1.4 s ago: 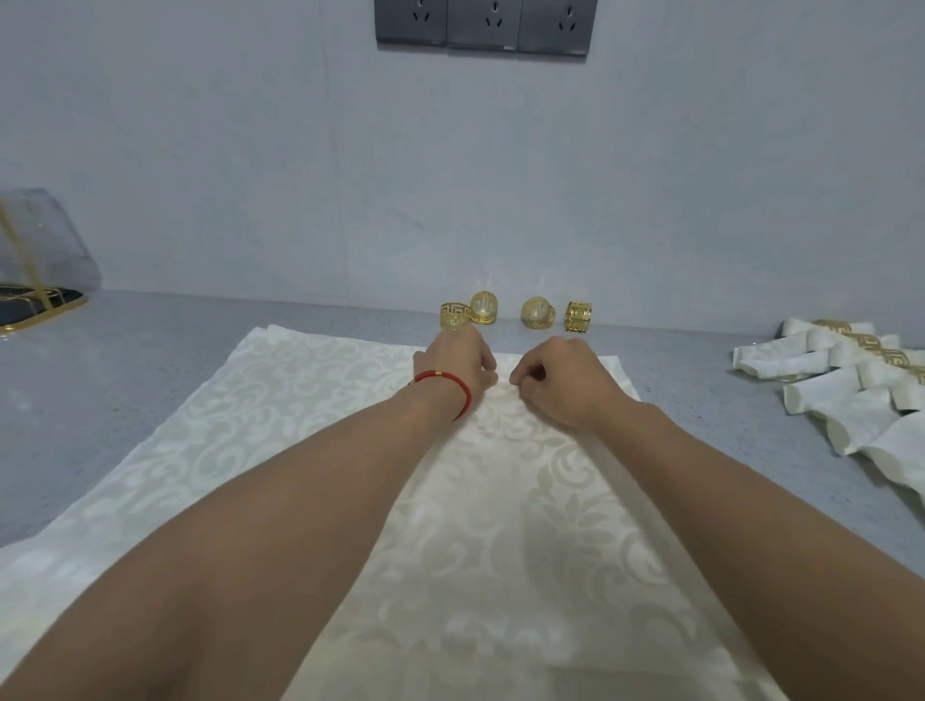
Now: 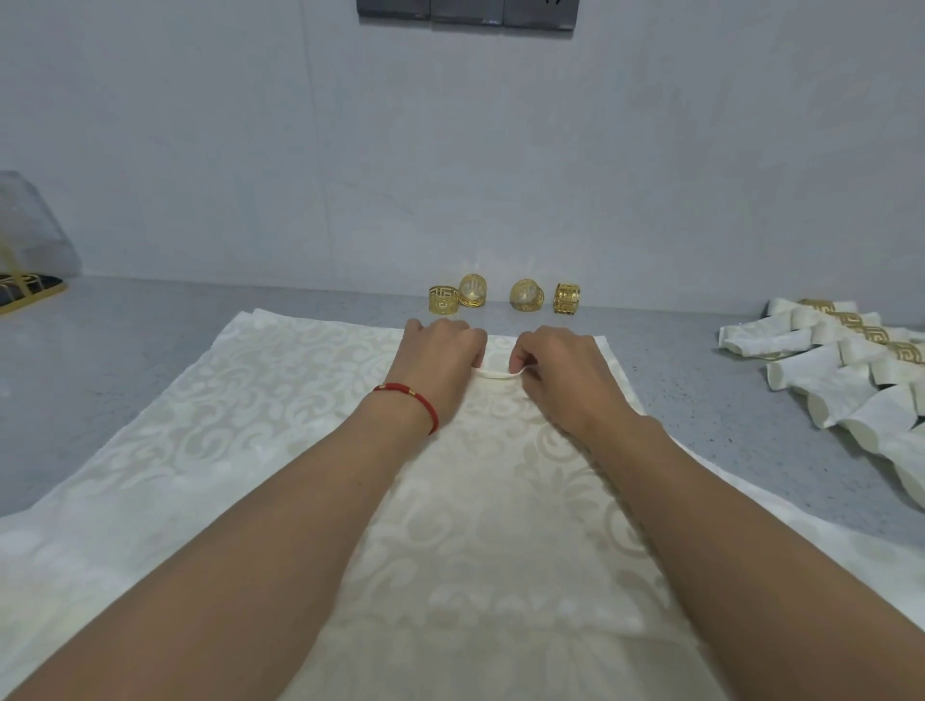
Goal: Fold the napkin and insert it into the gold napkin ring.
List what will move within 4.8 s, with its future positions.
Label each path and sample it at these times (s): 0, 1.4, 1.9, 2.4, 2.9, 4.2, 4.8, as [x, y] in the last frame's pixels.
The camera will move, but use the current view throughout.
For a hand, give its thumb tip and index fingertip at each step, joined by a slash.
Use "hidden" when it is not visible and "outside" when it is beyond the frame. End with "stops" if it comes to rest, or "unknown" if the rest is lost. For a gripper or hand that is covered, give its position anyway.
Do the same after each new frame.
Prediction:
cream patterned cloth napkin: [491, 499] [487, 506] [492, 506] [488, 512] [488, 509] [480, 494] [479, 479]
left hand: [450, 359]/[475, 359] [441, 374]/[454, 375] [427, 389]/[445, 375] [401, 404]/[440, 409] [407, 398]/[422, 401] [402, 428]/[408, 421] [388, 419]/[405, 431]
right hand: [539, 372]/[517, 371] [532, 384]/[529, 385] [556, 387]/[543, 377] [568, 421]/[548, 423] [564, 418]/[560, 424] [558, 430]/[545, 418] [565, 428]/[553, 437]

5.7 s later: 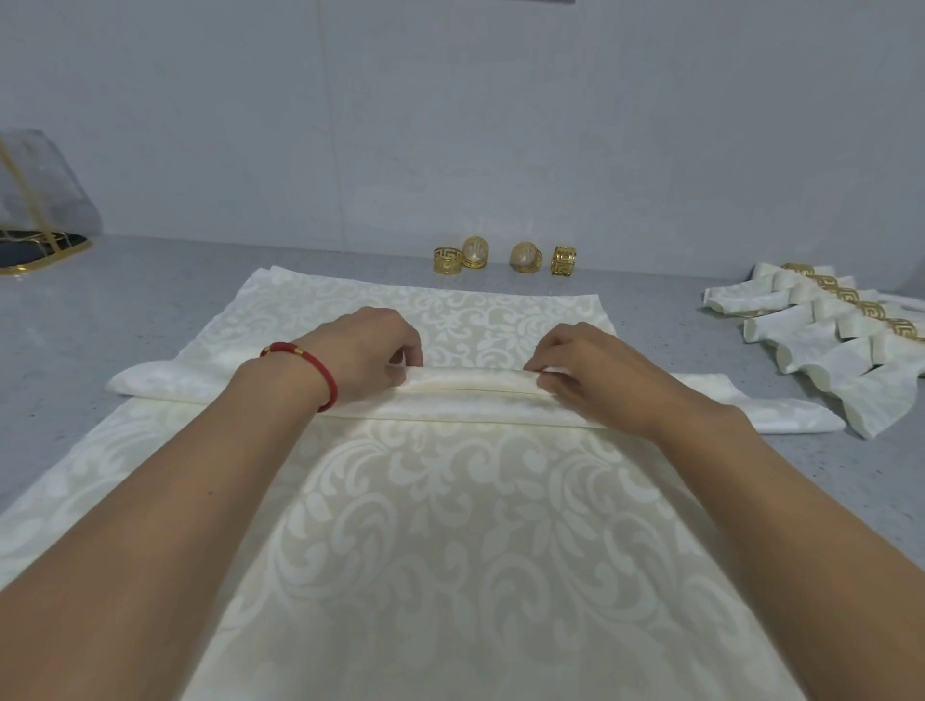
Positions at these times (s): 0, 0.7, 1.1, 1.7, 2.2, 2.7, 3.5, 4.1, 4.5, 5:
cream patterned cloth napkin: [474, 395] [477, 407] [478, 421] [446, 423] [430, 432] [495, 425] [535, 434] [512, 442] [496, 435] [497, 415]
left hand: [400, 369]/[416, 370] [411, 400]/[428, 385] [425, 408]/[420, 406] [439, 413]/[424, 406] [432, 413]/[420, 402] [464, 409]/[449, 417] [470, 404]/[449, 388] [476, 409]/[438, 413] [500, 404]/[455, 414] [491, 393]/[481, 376]
right hand: [540, 376]/[524, 367] [536, 394]/[517, 389] [546, 417]/[533, 414] [451, 399]/[475, 351] [444, 410]/[474, 351] [508, 383]/[499, 387] [544, 400]/[554, 397] [527, 434]/[565, 427] [502, 428]/[542, 405] [522, 417]/[503, 402]

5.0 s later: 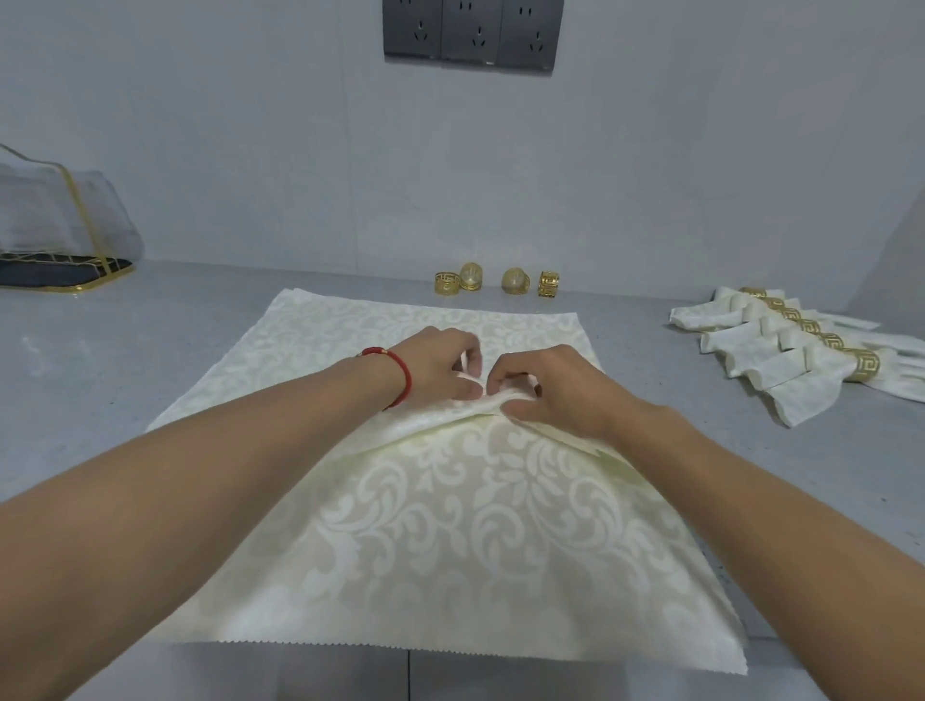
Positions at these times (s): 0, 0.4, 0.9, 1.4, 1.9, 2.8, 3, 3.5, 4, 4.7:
cream patterned cloth napkin: [487, 405] [496, 401] [499, 395] [448, 329] [447, 327] [475, 322] [481, 328] [483, 328] [500, 339] [506, 320]
gold napkin ring: [548, 283] [548, 283] [548, 283] [548, 283] [546, 282] [580, 341] [554, 342] [555, 349] [527, 339] [528, 323]
left hand: [482, 387]/[474, 374] [490, 406]/[481, 391] [489, 401]/[481, 388] [425, 340]/[417, 333] [423, 333]/[415, 327] [434, 340]/[426, 332] [446, 340]/[438, 330] [451, 340]/[444, 330] [465, 360]/[470, 345] [465, 333]/[470, 329]
right hand: [507, 406]/[492, 394] [501, 395]/[485, 385] [510, 392]/[491, 382] [566, 291]/[560, 302] [551, 280]/[554, 286] [583, 339]/[601, 332] [558, 343]/[564, 320] [553, 373]/[560, 340] [523, 358]/[536, 332] [552, 317]/[538, 327]

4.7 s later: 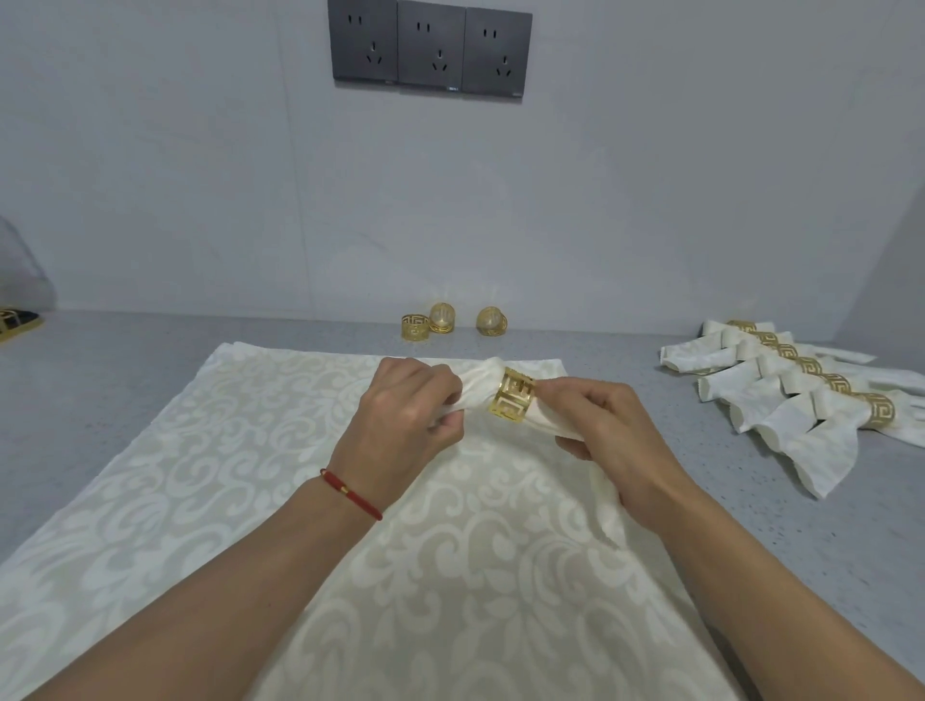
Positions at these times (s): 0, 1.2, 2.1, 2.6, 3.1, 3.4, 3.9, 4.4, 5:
cream patterned cloth napkin: [484, 390] [485, 419] [483, 418] [488, 410] [485, 377] [521, 375] [665, 393] [785, 451] [782, 423]
gold napkin ring: [512, 396] [509, 425] [502, 431] [483, 424] [541, 411] [670, 450] outside outside outside
left hand: [435, 406]/[440, 403] [526, 438]/[526, 401] [501, 432]/[497, 398] [483, 420]/[481, 387] [501, 369]/[510, 366] [552, 442]/[554, 389] [804, 462]/[774, 453] outside/[904, 496] [872, 420]/[842, 403]
right hand: [539, 387]/[523, 398] [510, 425]/[514, 413] [532, 393]/[531, 410] [517, 452]/[517, 406] [520, 409]/[525, 365] [611, 432]/[608, 388] outside/[892, 424] outside outside

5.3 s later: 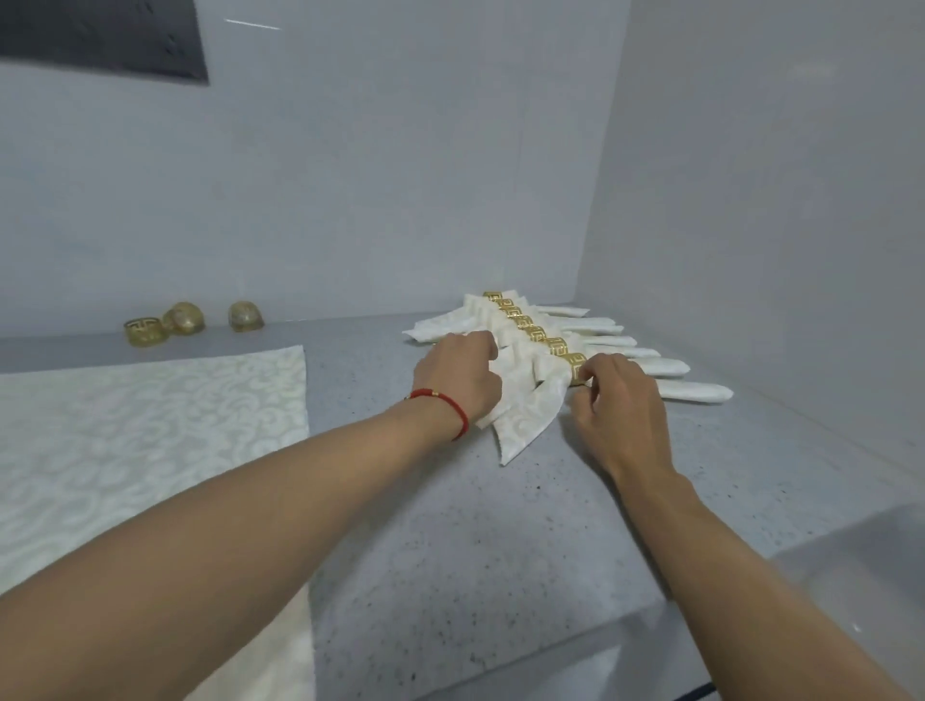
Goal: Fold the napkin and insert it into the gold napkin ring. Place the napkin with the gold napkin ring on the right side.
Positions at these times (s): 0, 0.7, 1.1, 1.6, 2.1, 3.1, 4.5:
gold napkin ring: [577, 369] [494, 427] [494, 427] [494, 427] [494, 427] hidden hidden
cream patterned cloth napkin: [123, 441] [26, 529] [42, 508] [92, 504] [134, 526] [222, 487] [228, 507]
left hand: [476, 371]/[491, 352] outside outside outside outside [84, 380]/[88, 364] [135, 380]/[141, 356]
right hand: [592, 390]/[586, 385] outside [147, 635]/[127, 536] [254, 606]/[306, 625] outside [158, 407]/[179, 406] [184, 351]/[171, 356]

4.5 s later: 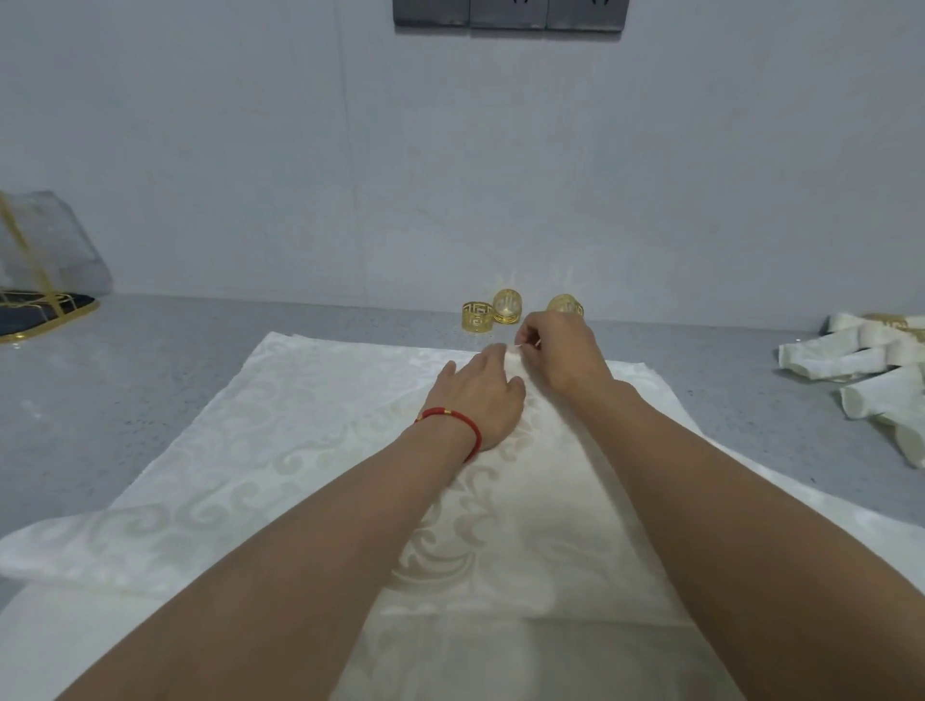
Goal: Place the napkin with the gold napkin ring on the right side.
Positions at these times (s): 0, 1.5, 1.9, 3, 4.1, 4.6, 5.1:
cream patterned cloth napkin: [499, 499] [520, 499] [519, 499] [517, 500] [529, 502] [530, 500] [528, 508]
left hand: [513, 375]/[504, 346] [501, 357]/[515, 363] [499, 364]/[510, 365] [489, 385]/[506, 382] [455, 403]/[477, 407] [459, 396]/[467, 400] [450, 413]/[462, 435]
right hand: [537, 346]/[522, 349] [548, 363]/[541, 374] [546, 369]/[540, 369] [579, 392]/[554, 394] [602, 406]/[580, 408] [587, 405]/[579, 403] [617, 424]/[604, 428]

